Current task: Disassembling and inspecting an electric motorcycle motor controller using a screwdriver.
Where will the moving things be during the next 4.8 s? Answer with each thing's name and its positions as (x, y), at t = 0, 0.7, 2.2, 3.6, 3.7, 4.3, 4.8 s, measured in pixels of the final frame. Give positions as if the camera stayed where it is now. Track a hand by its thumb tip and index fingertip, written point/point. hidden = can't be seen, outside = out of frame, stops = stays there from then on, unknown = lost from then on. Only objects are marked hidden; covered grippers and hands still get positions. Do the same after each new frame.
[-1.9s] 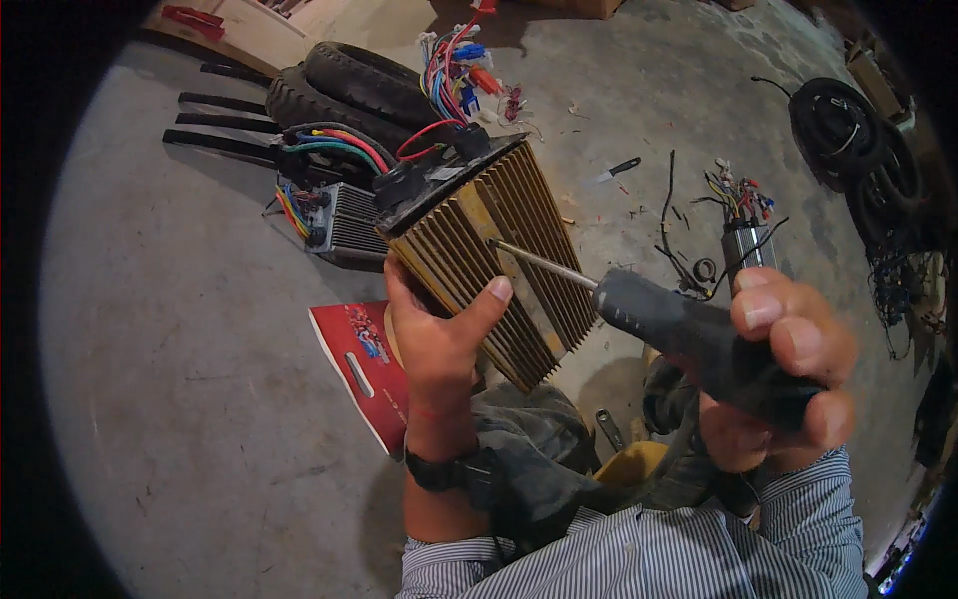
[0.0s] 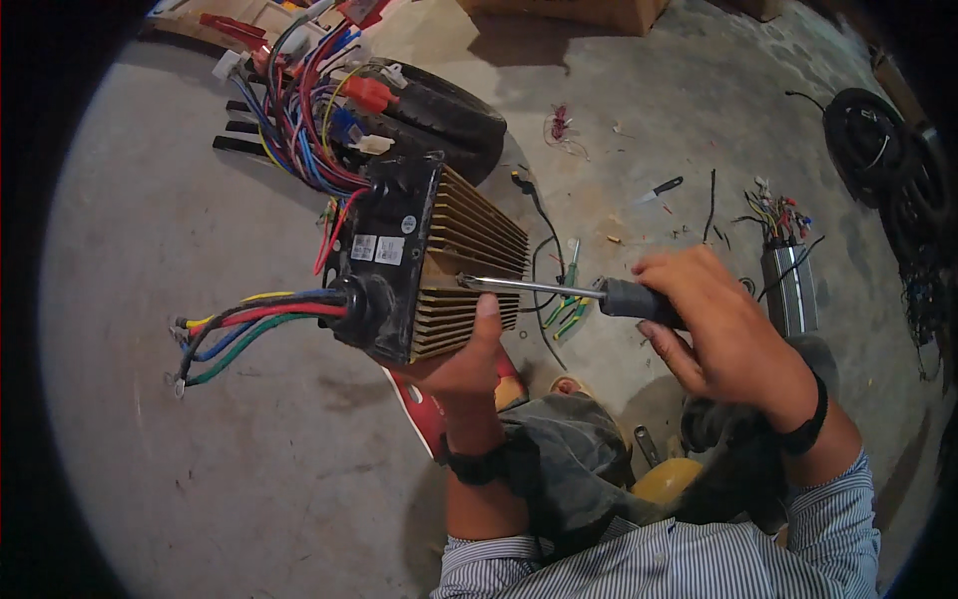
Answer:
gold finned motor controller with wires: (431, 265) (443, 259) (508, 247) (542, 277) (548, 282) (503, 258) (537, 268)
black and red screwdriver: (606, 295) (625, 299) (632, 319) (666, 322) (706, 281) (683, 195) (704, 223)
left hand: (487, 298)/(377, 284) (497, 298)/(376, 289) (554, 304)/(443, 264) (544, 282)/(489, 245) (541, 271)/(503, 243) (518, 267)/(443, 244) (528, 276)/(485, 239)
right hand: (653, 324)/(651, 283) (674, 328)/(655, 296) (640, 341)/(639, 338) (647, 260)/(623, 258) (680, 213)/(660, 213) (689, 224)/(691, 188) (759, 283)/(793, 172)

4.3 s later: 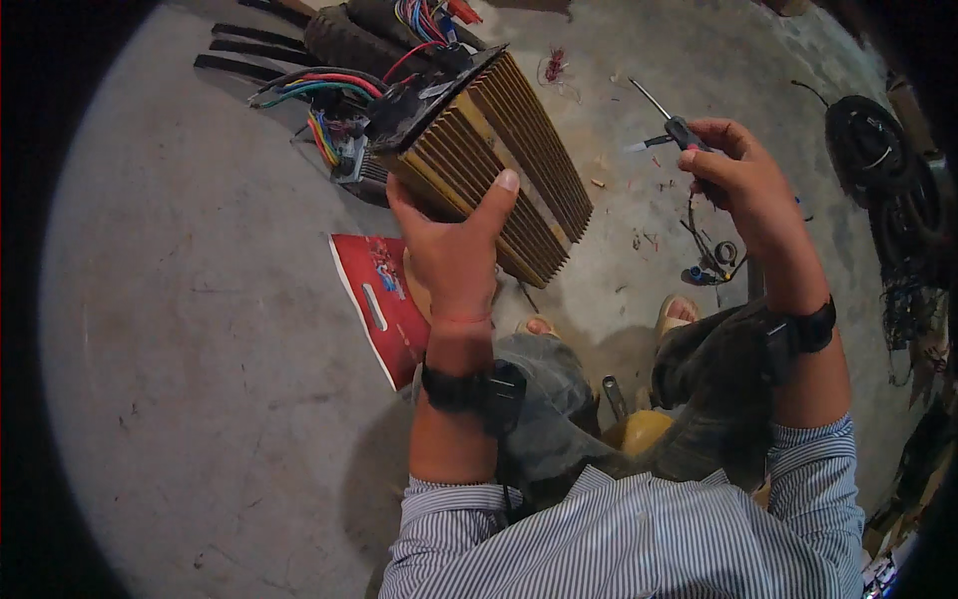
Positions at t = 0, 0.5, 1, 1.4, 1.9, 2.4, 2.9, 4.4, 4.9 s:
gold finned motor controller with wires: (486, 168) (523, 180) (553, 205) (550, 208) (563, 212) (571, 226) (583, 240) stops
black and red screwdriver: (681, 133) (715, 134) (694, 153) (689, 162) (704, 149) (699, 162) hidden (619, 195) (620, 196)
left hand: (503, 175)/(423, 151) (512, 186)/(468, 149) (545, 192)/(517, 162) (548, 195)/(517, 165) (565, 198)/(531, 162) (570, 207)/(545, 174) (590, 219)/(553, 179) stops
right hand: (686, 159)/(689, 130) (773, 197)/(806, 106) (728, 212)/(791, 108) (734, 246)/(768, 115) (712, 192)/(753, 76) (659, 163)/(669, 152) (611, 195)/(621, 191) (609, 201)/(612, 189) (608, 201)/(613, 194)

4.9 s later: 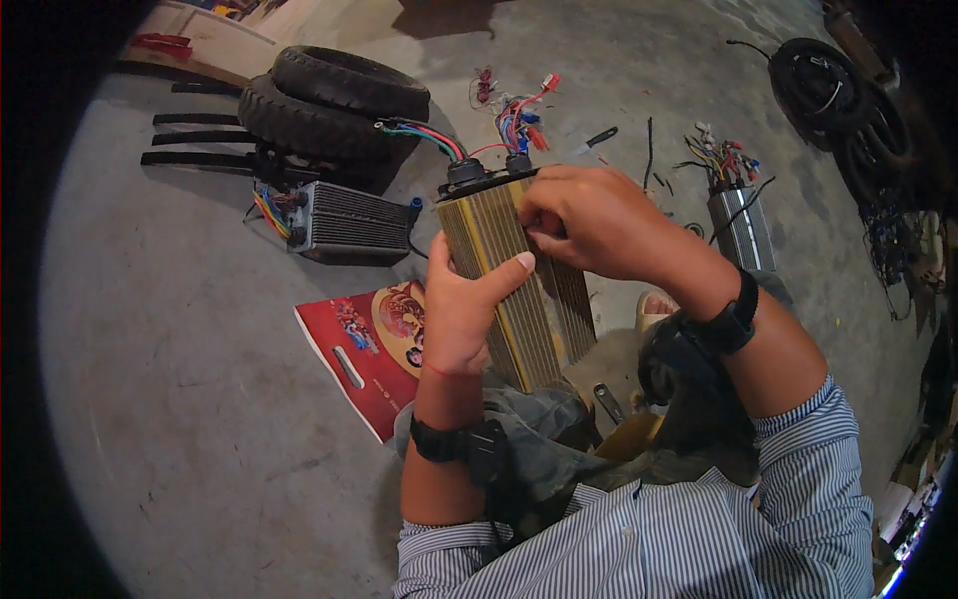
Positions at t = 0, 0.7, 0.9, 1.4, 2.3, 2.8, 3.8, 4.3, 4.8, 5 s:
gold finned motor controller with wires: (516, 279) (511, 276) (506, 267) (501, 263) (426, 245) (438, 244) (494, 275) stops
black and red screwdriver: (549, 223) (577, 189) (604, 173) (632, 225) (602, 314) (614, 255) (613, 207) (596, 188) (595, 201) (594, 207)
small metal screw: hidden (537, 201) (547, 189) (570, 179) hidden hidden hidden hidden hidden hidden
left hand: (527, 259)/(487, 218) (516, 256)/(482, 222) (509, 250)/(476, 217) (499, 246)/(456, 213) (434, 222)/(394, 203) (450, 213)/(405, 194) (482, 261)/(452, 241) stops
right hand: (537, 232)/(542, 222) (551, 206)/(555, 193) (557, 190)/(559, 189) (574, 171)/(569, 183) (591, 268)/(590, 276) (599, 204)/(601, 212) (738, 99)/(703, 106) (629, 131)/(650, 88) (630, 143)/(652, 95) (629, 153)/(652, 104)

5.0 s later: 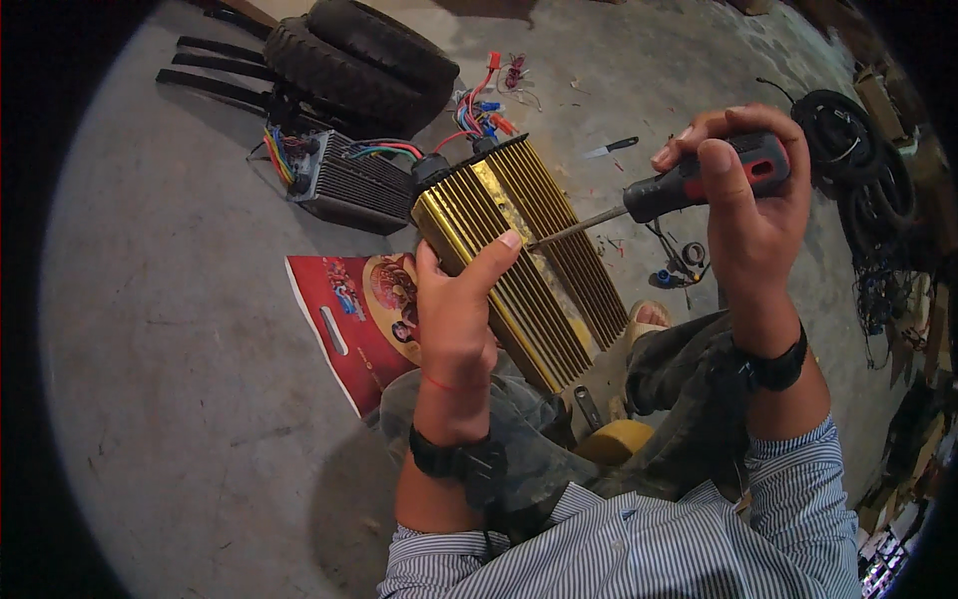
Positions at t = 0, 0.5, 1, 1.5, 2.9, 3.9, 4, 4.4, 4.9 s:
gold finned motor controller with wires: (519, 258) (518, 258) (527, 265) (530, 260) (536, 265) stops
black and red screwdriver: (659, 195) (655, 198) (622, 208) (615, 191) (648, 192) (644, 193) (632, 188) (644, 190) (645, 188)
right hand: (705, 151)/(730, 114) (671, 178)/(722, 114) (618, 203)/(667, 126) (623, 183)/(652, 121) (652, 206)/(686, 88) (669, 187)/(689, 89) (666, 195)/(682, 84) (679, 209)/(690, 81) (672, 208)/(700, 65)

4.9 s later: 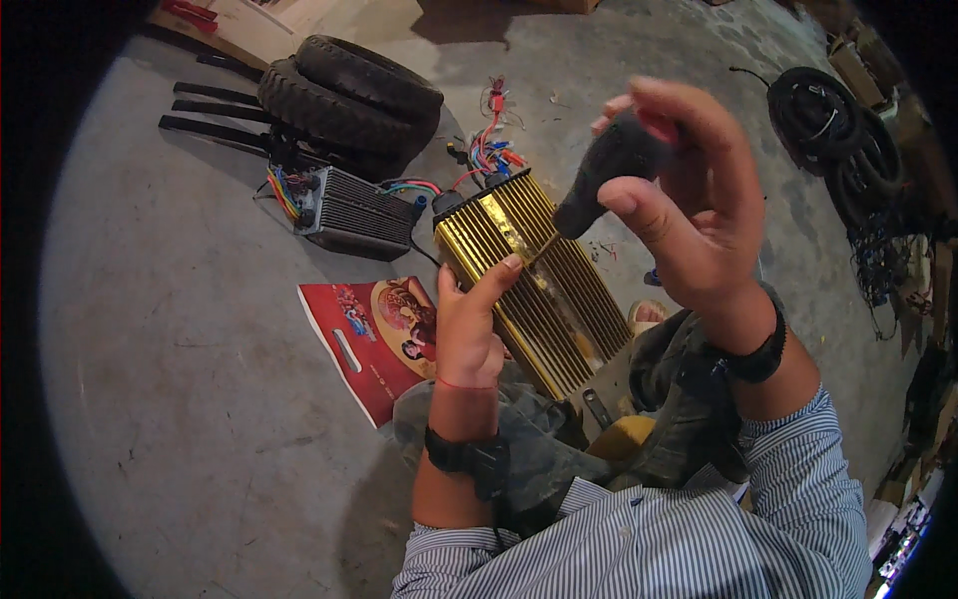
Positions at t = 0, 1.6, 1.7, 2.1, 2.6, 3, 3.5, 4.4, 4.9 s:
right hand: (614, 208)/(629, 78) (617, 185)/(618, 76) (617, 183)/(617, 75) (612, 182)/(619, 82) (625, 173)/(620, 79) (637, 175)/(617, 83) (630, 172)/(620, 82) (629, 177)/(623, 75) (627, 169)/(626, 78)

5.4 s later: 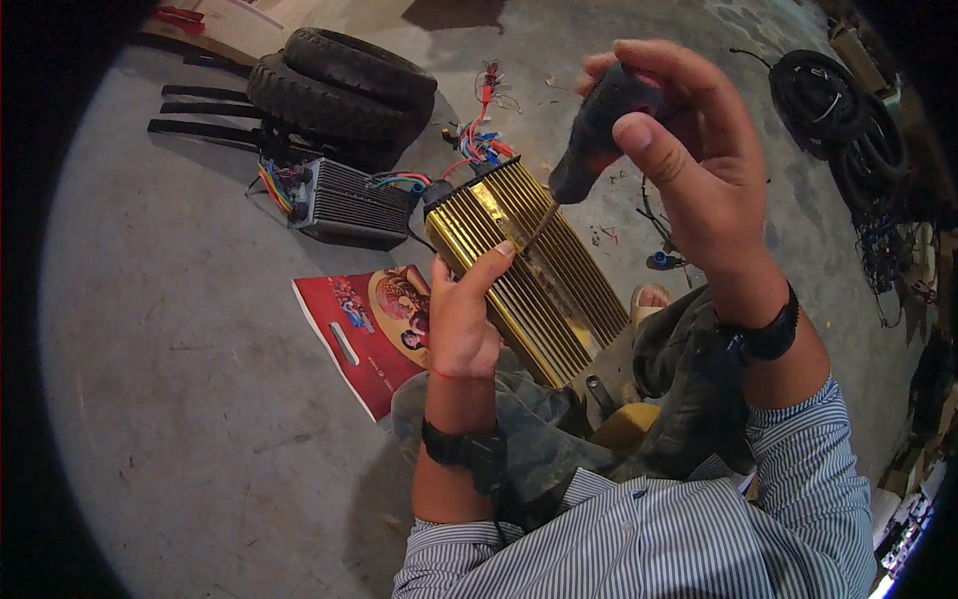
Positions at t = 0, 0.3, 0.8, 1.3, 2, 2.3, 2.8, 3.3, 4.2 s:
gold finned motor controller with wires: (525, 268) (524, 267) (523, 268) (523, 268) (522, 266) (516, 263) (462, 248) (436, 259) (431, 262)
black and red screwdriver: (582, 162) (590, 165) (586, 164) (581, 158) (640, 150) (644, 144) (592, 192) (602, 228) (606, 241)
small metal screw: hidden hidden hidden (523, 252) (583, 224) (584, 211) hidden hidden hidden
left hand: (500, 248)/(493, 228) (500, 247)/(494, 229) (500, 248)/(492, 228) (498, 249)/(490, 228) (501, 246)/(494, 228) (494, 246)/(485, 225) (436, 231)/(408, 218) (411, 243)/(394, 226) (408, 245)/(392, 230)
right hand: (627, 131)/(617, 47) (628, 134)/(615, 51) (630, 127)/(607, 50) (631, 126)/(606, 36) (679, 135)/(669, 67) (685, 117)/(673, 60) (582, 173)/(585, 154) (601, 212)/(614, 202) (605, 199)/(609, 198)

